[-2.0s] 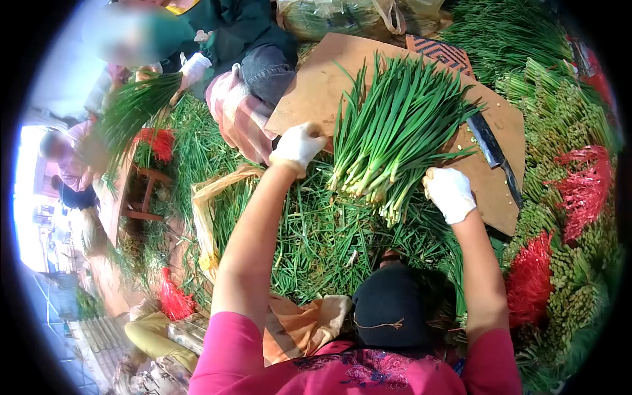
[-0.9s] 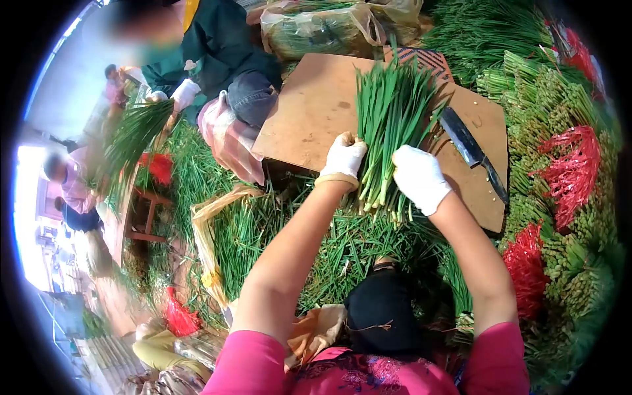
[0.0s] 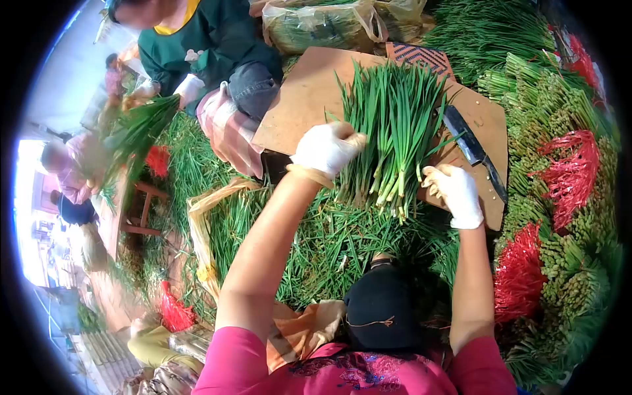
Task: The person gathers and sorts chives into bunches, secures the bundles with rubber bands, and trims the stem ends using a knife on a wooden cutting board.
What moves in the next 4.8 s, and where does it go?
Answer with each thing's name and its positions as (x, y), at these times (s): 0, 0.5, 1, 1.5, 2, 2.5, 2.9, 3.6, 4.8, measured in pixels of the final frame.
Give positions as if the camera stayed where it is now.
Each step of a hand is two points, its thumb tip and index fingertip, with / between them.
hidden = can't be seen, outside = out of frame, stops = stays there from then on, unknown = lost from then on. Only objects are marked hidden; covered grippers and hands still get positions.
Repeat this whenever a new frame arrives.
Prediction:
large bunch of chives: (389, 130) (390, 130) (371, 130) stops
handful of loose chives: hidden hidden hidden hidden hidden hidden hidden (239, 305) (230, 290)
thin red tie: (423, 178) (325, 149) (325, 149) hidden hidden hidden hidden hidden hidden
left hand: (359, 136)/(349, 136) (379, 167)/(371, 172) (261, 223)/(257, 221) (220, 322)/(234, 315) (250, 354)/(248, 345) (257, 359)/(257, 351) (262, 340)/(262, 338) (233, 315)/(238, 314) (235, 291)/(242, 281)
right hand: (429, 171)/(432, 182) (385, 184)/(390, 190) (415, 228)/(406, 232) (356, 263)/(345, 275) (393, 306)/(379, 302) (292, 268)/(294, 276) (290, 270)/(298, 284) (304, 243)/(311, 256) (211, 288)/(218, 290)

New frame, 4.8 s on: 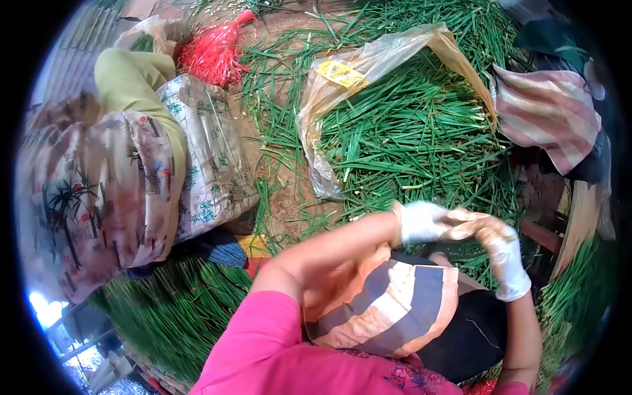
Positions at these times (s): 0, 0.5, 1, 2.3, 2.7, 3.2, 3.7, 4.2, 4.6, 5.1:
handful of loose chives: (476, 247) (520, 244) (512, 230) (524, 260) (527, 263) (554, 276) (525, 268) (543, 278) (528, 277) (556, 378)
left hand: (455, 235)/(460, 226) (360, 147)/(369, 138) (487, 238)/(487, 225) (395, 225)/(398, 219) (498, 198)/(491, 195) (467, 246)/(490, 239) (522, 258)/(524, 248) (431, 221)/(436, 219) (526, 251)/(521, 244) (539, 296)/(562, 271)
right hand: (483, 228)/(470, 226) (543, 215)/(533, 205) (529, 223)/(523, 221) (535, 246)/(527, 234) (541, 238)/(539, 219) (584, 274)/(583, 263) (533, 250)/(531, 240) (575, 273)/(570, 266) (543, 265)/(547, 241) unknown

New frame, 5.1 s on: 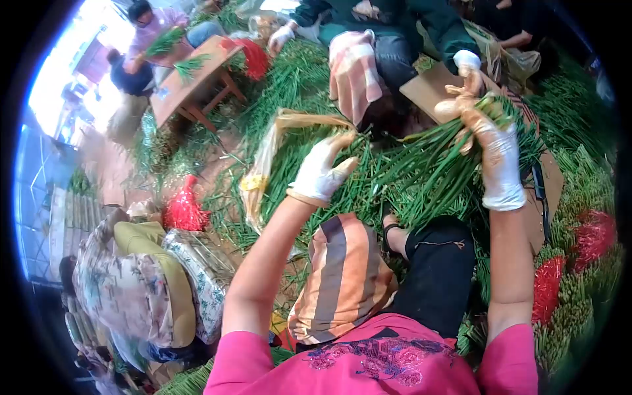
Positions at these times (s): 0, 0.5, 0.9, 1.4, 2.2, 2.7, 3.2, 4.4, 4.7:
handful of loose chives: (444, 153) (444, 283) (314, 340) (352, 349) (429, 302) (398, 279) (391, 284) (453, 252) (497, 223)
left hand: (355, 164)/(349, 138) (410, 330)/(421, 299) (326, 352)/(347, 329) (364, 368)/(368, 350) (424, 305)/(422, 293) (412, 296)/(409, 274) (399, 311)/(403, 283) (433, 293)/(439, 274) (345, 250)/(351, 242)
right hand: (467, 110)/(451, 107) (543, 216)/(524, 202) unknown

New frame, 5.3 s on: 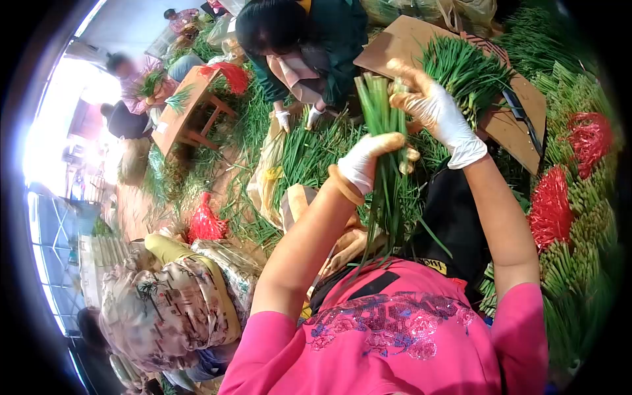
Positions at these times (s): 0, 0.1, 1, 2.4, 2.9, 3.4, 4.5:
handful of loose chives: (388, 153) (374, 154) (335, 169) outside (451, 56) hidden hidden
thin red tie: hidden hidden hidden (513, 51) (495, 36) (501, 58) (493, 87)
left hand: (396, 134)/(409, 131) (374, 127)/(388, 121) (320, 142)/(324, 121) (415, 86)/(420, 84) (430, 42)/(431, 39) (426, 52)/(425, 58) (460, 79)/(458, 69)
right hand: (394, 93)/(393, 71) (407, 99)/(407, 69) (383, 203)/(389, 193) unknown

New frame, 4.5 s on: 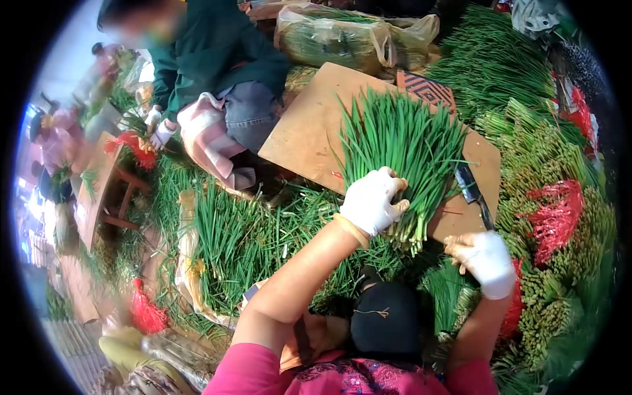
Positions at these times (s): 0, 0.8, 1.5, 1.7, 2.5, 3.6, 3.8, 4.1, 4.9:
left hand: (404, 203)/(403, 185) (326, 166)/(324, 162) (344, 167)/(338, 164) (345, 165)/(342, 161) (349, 162)/(347, 160) (361, 162)/(358, 159) (370, 164)/(370, 160) (370, 163)/(369, 161) (366, 159)/(364, 158)
right hand: (455, 248)/(455, 253) (367, 172)/(362, 170) (444, 160)/(444, 141) (478, 210)/(477, 213) (446, 215)/(445, 210) (384, 202)/(383, 200) (378, 212)/(380, 213) (458, 188)/(456, 168) (444, 210)/(447, 209)

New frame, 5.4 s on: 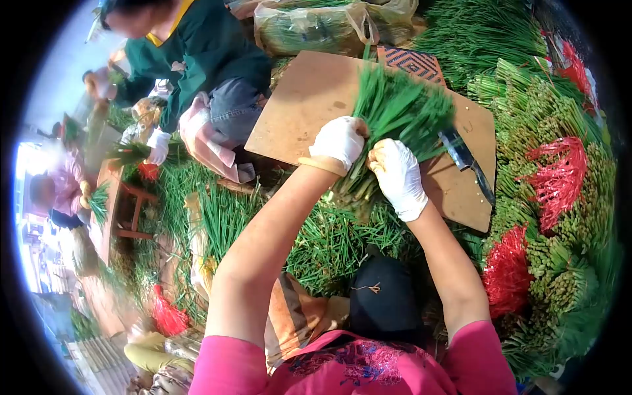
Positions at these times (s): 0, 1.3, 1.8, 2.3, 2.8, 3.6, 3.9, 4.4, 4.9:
large bunch of chives: (390, 128) (379, 136) (386, 130) (388, 132) (392, 126) (396, 146) (396, 146) (384, 130) (375, 129)
small bunch of chives: hidden (358, 141) (361, 123) (394, 76) (322, 92) (319, 100) stops
thin red tie: (369, 148) hidden hidden hidden hidden (409, 200) (406, 192) (356, 146) (343, 147)
left hand: (359, 134)/(362, 133) (336, 125)/(337, 120) (352, 130)/(356, 128) (353, 143)/(353, 143) (358, 143)/(357, 131) (350, 141)/(351, 139) (352, 138)/(351, 133) (360, 150)/(357, 143) (336, 140)/(331, 135)
right hand: (373, 161)/(372, 156) (343, 163)/(333, 152) (339, 142)/(327, 124) (352, 45)/(348, 39) (296, 138)/(288, 131) (416, 208)/(418, 204) (411, 189)/(414, 189) (362, 144)/(368, 144) (351, 148)/(355, 145)

